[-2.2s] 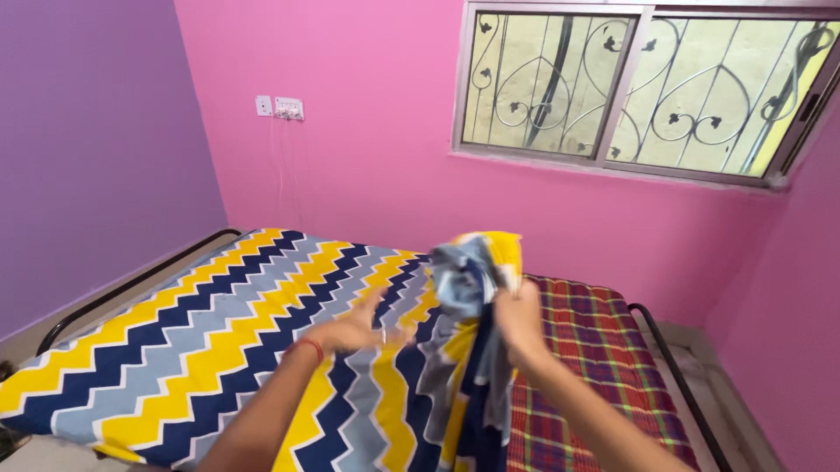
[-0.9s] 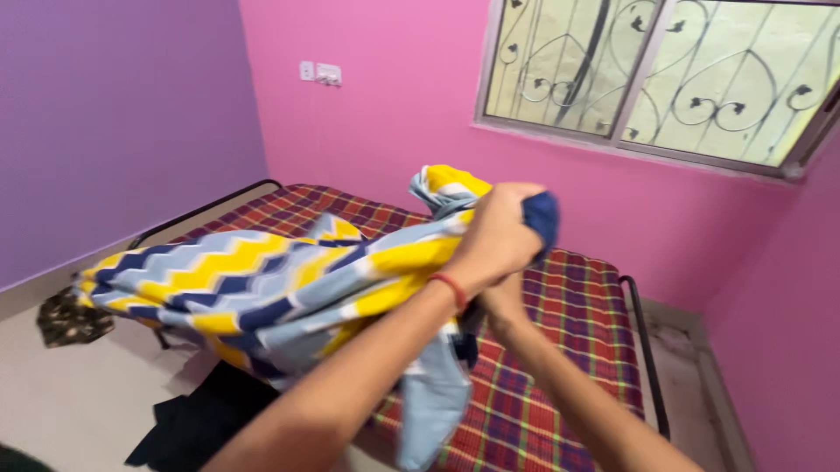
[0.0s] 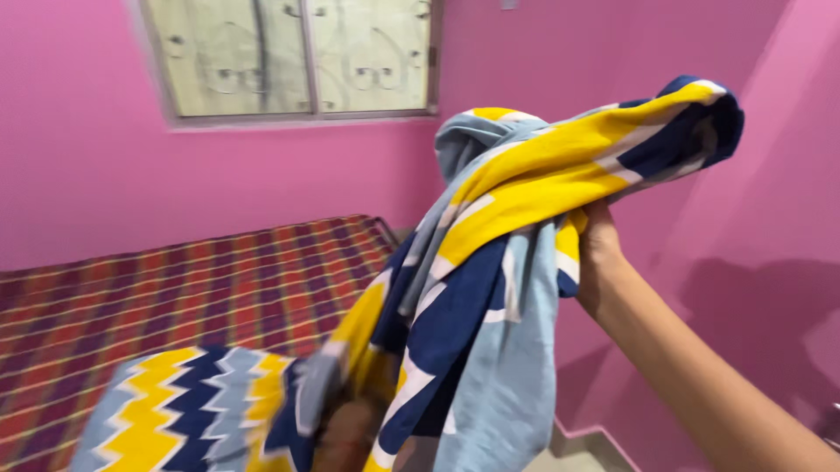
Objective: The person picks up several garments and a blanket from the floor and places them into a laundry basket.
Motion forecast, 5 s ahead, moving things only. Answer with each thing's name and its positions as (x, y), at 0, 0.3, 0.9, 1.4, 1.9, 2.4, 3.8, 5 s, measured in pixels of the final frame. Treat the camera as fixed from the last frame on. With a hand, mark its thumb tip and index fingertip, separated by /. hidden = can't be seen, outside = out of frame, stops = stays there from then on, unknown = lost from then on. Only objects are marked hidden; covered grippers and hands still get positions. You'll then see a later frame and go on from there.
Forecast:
yellow and blue zigzag bedsheet: (479, 269) (546, 311) (595, 377) (726, 353) outside outside outside hidden
left hand: (317, 439)/(315, 391) (374, 430)/(384, 418) (511, 268)/(531, 267) (817, 236)/(796, 181) (794, 339)/(748, 296) outside (749, 389)/(714, 364) (306, 431)/(311, 433)
right hand: (593, 173)/(545, 171) (721, 210)/(667, 209) (674, 300)/(649, 301) (773, 280)/(747, 272) outside outside outside (506, 371)/(503, 378)

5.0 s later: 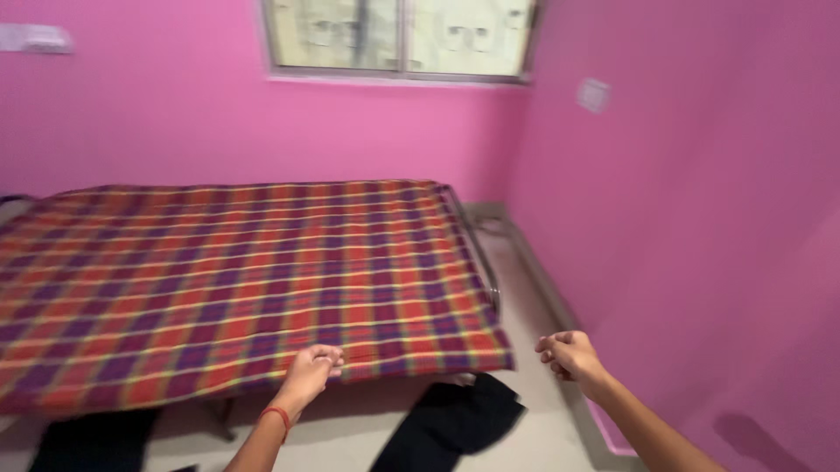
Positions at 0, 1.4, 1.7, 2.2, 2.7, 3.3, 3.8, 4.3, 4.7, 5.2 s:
left hand: (335, 352)/(340, 356) outside outside outside outside outside outside outside outside outside
right hand: (544, 342)/(540, 350) outside/(1, 221) outside outside outside outside outside outside outside outside

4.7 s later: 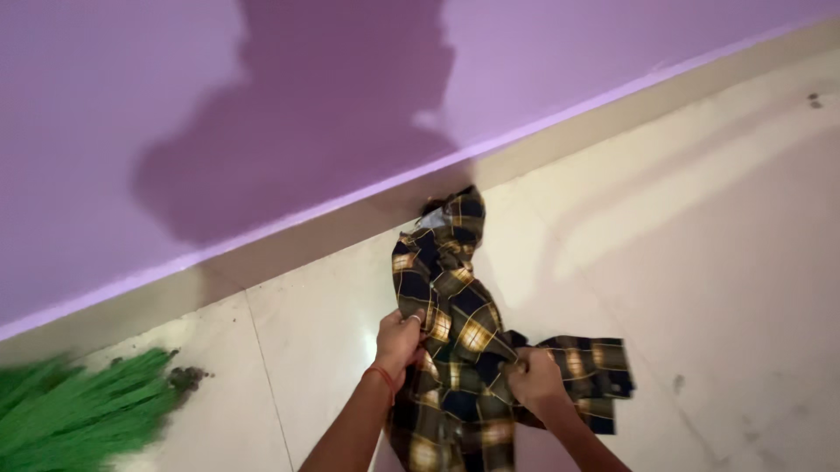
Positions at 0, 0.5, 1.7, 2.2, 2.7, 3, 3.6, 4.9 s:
black and yellow plaid shirt: (459, 344) outside hidden hidden hidden hidden hidden hidden
left hand: (422, 316)/(426, 320) (512, 253)/(516, 260) unknown
right hand: (503, 365)/(511, 373) outside/(771, 442) unknown

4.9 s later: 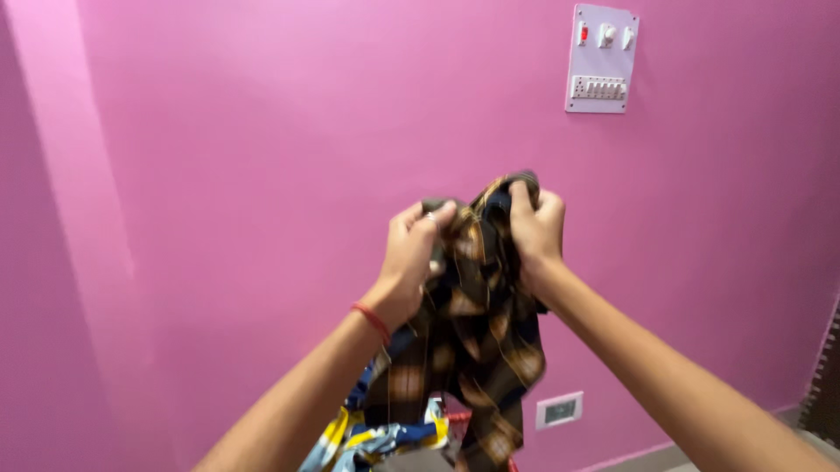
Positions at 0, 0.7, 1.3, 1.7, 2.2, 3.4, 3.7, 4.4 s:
black and yellow plaid shirt: (466, 328) (439, 377) (462, 340) (462, 340) hidden hidden hidden hidden
left hand: (449, 205)/(458, 213) (383, 407)/(384, 412) outside outside outside unknown
right hand: (516, 182)/(506, 206) (460, 385)/(463, 380) (400, 373)/(400, 379) (375, 375)/(394, 383) (241, 413)/(279, 424) unknown

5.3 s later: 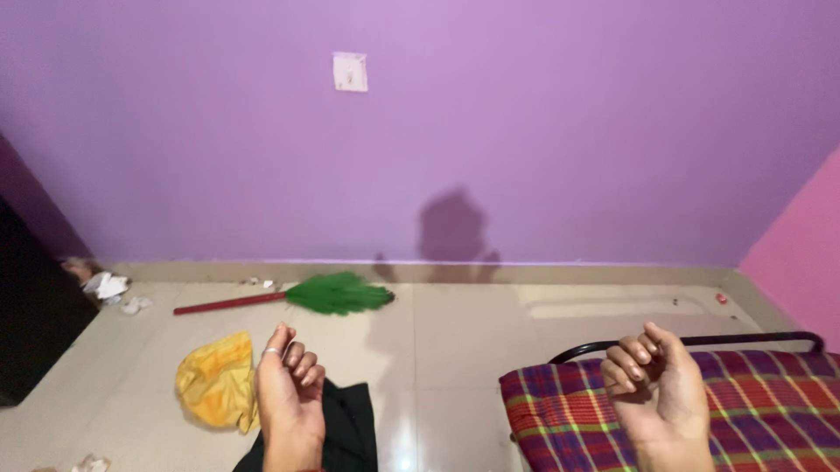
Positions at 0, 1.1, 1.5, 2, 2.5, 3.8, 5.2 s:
yellow cloth with orange stripes: (219, 383) (219, 383) (219, 383) (219, 383) (219, 383) (214, 313) outside
left hand: (274, 327)/(285, 336) (252, 179)/(259, 182) (232, 197)/(241, 199) (224, 232)/(235, 243) (198, 279)/(212, 289) (223, 348)/(225, 354) outside
right hand: (652, 325)/(659, 355) (458, 134)/(463, 142) (359, 95)/(369, 101) (273, 143)/(278, 146) (231, 194)/(229, 196) (204, 303)/(184, 316) outside

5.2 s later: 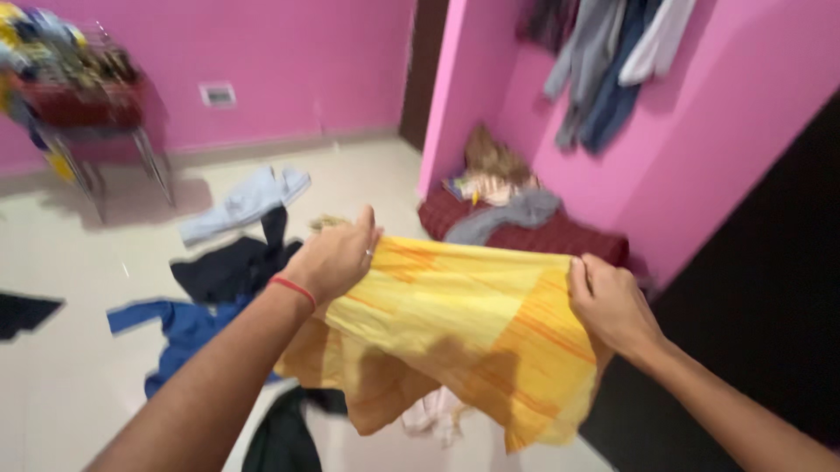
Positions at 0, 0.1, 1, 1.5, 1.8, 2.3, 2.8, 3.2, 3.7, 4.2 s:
yellow cloth with orange stripes: (459, 334) (449, 301) (247, 20) (107, 11) (54, 34) (42, 48) (64, 18) outside outside (54, 10)
left hand: (375, 232)/(360, 230) (371, 192)/(353, 191) outside outside outside outside outside outside outside (129, 18)/(129, 28)
right hand: (577, 265)/(583, 286) (571, 221)/(578, 242) outside outside outside outside outside outside outside (163, 24)/(164, 28)

